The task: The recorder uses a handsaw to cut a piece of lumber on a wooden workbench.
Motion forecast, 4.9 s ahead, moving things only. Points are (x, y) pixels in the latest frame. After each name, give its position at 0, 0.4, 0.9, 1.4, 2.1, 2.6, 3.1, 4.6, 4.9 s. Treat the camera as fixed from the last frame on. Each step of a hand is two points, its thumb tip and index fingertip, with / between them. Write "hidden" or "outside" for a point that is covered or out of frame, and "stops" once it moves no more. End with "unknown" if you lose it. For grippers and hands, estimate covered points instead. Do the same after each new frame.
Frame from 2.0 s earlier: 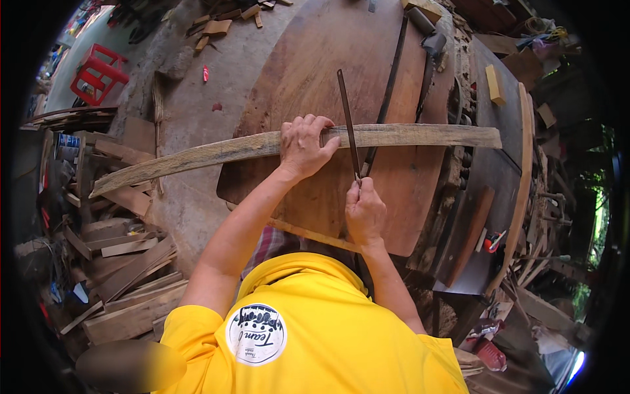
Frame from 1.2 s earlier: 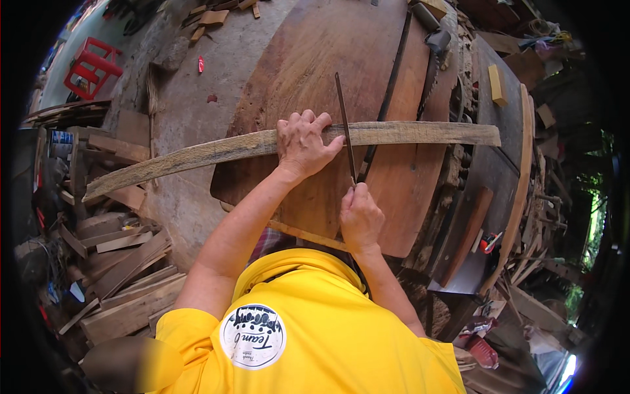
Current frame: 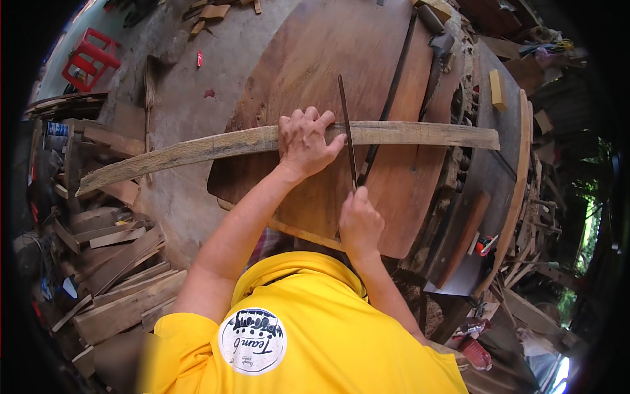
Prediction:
thin dark handsaw: (348, 135) (349, 129) (349, 100) (348, 131) (347, 126) (348, 99) (347, 121) (353, 121) (349, 139)
right hand: (348, 191)/(355, 195) (349, 189)/(354, 193) (349, 158)/(355, 164) (350, 190)/(355, 195) (350, 178)/(355, 184) (349, 154)/(355, 160) (349, 174)/(357, 179) (351, 187)/(359, 190) (348, 191)/(357, 194)

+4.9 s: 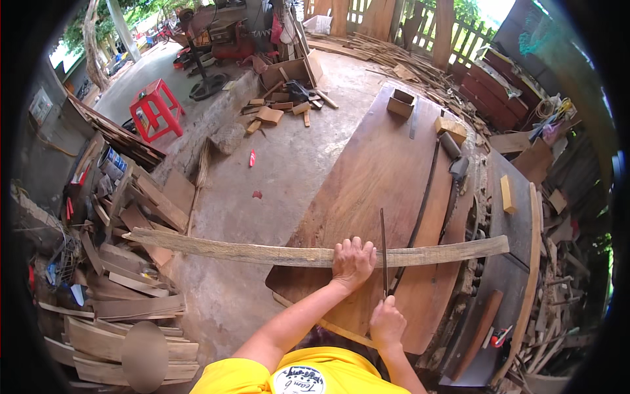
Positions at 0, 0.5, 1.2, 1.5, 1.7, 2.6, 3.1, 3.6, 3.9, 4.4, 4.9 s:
thin dark handsaw: (384, 256) (386, 230) (383, 229) (384, 234) (383, 245) (384, 235) (384, 224) (382, 249) (382, 236) (384, 246) (384, 225)
right hand: (380, 297)/(386, 300) (382, 279)/(387, 283) (380, 272)/(385, 276) (380, 279)/(384, 283) (379, 291)/(384, 296) (380, 279)/(385, 283) (381, 271)/(387, 274) (380, 296)/(384, 300) (380, 281)/(385, 285) (382, 292)/(387, 295) (382, 266)/(387, 268)

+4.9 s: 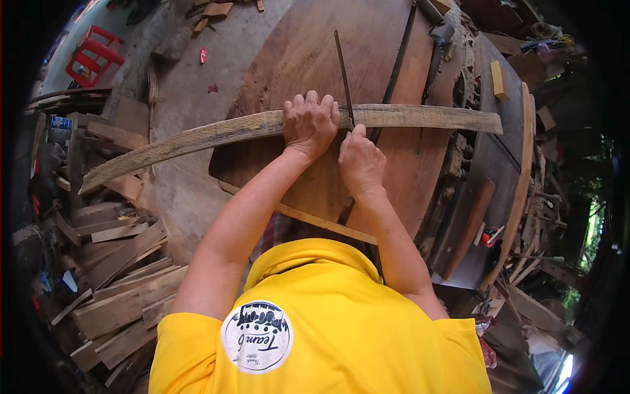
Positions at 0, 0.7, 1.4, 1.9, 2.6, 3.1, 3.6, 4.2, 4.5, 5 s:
thin dark handsaw: (345, 84) (347, 83) (405, 128) (356, 107) (354, 100) (353, 82) (352, 111) (354, 84) (358, 91) (363, 111)
left hand: (335, 104)/(325, 107) (335, 102)/(325, 106) (344, 117)/(332, 104) (349, 125)/(336, 102) (349, 122)/(336, 102) (351, 122)/(338, 102) (346, 123)/(334, 105) (355, 124)/(343, 106) (355, 118)/(342, 100) (355, 121)/(341, 105)
right hand: (348, 134)/(355, 138) (348, 137)/(354, 141) (397, 184)/(398, 189) (362, 165)/(367, 170) (357, 155)/(363, 159) (355, 136)/(361, 141) (356, 164)/(362, 168) (360, 131)/(365, 135) (359, 140)/(366, 142) (363, 165)/(371, 167)

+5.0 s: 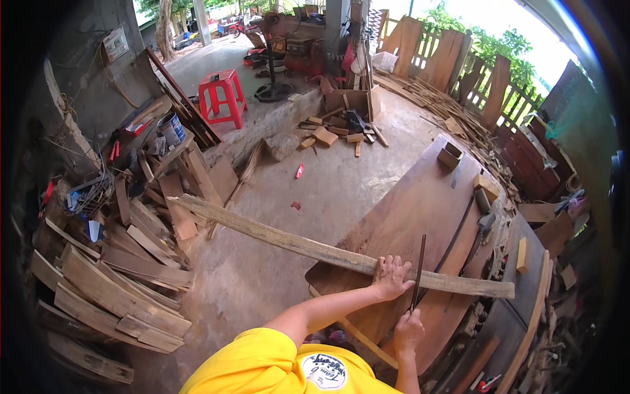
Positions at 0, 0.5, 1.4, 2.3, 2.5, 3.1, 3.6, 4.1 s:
thin dark handsaw: (419, 276) (427, 275) (423, 271) (415, 257) (412, 270) (415, 256) (414, 262) (417, 251)
left hand: (412, 282)/(407, 268) (414, 285)/(410, 269) (407, 259)/(404, 260) stops
right hand: (407, 313)/(411, 316) (412, 314)/(414, 317) (411, 309)/(413, 312) (409, 298)/(412, 301) (406, 306)/(409, 310) (409, 296)/(411, 300) (406, 301)/(409, 305) (410, 293)/(412, 293)

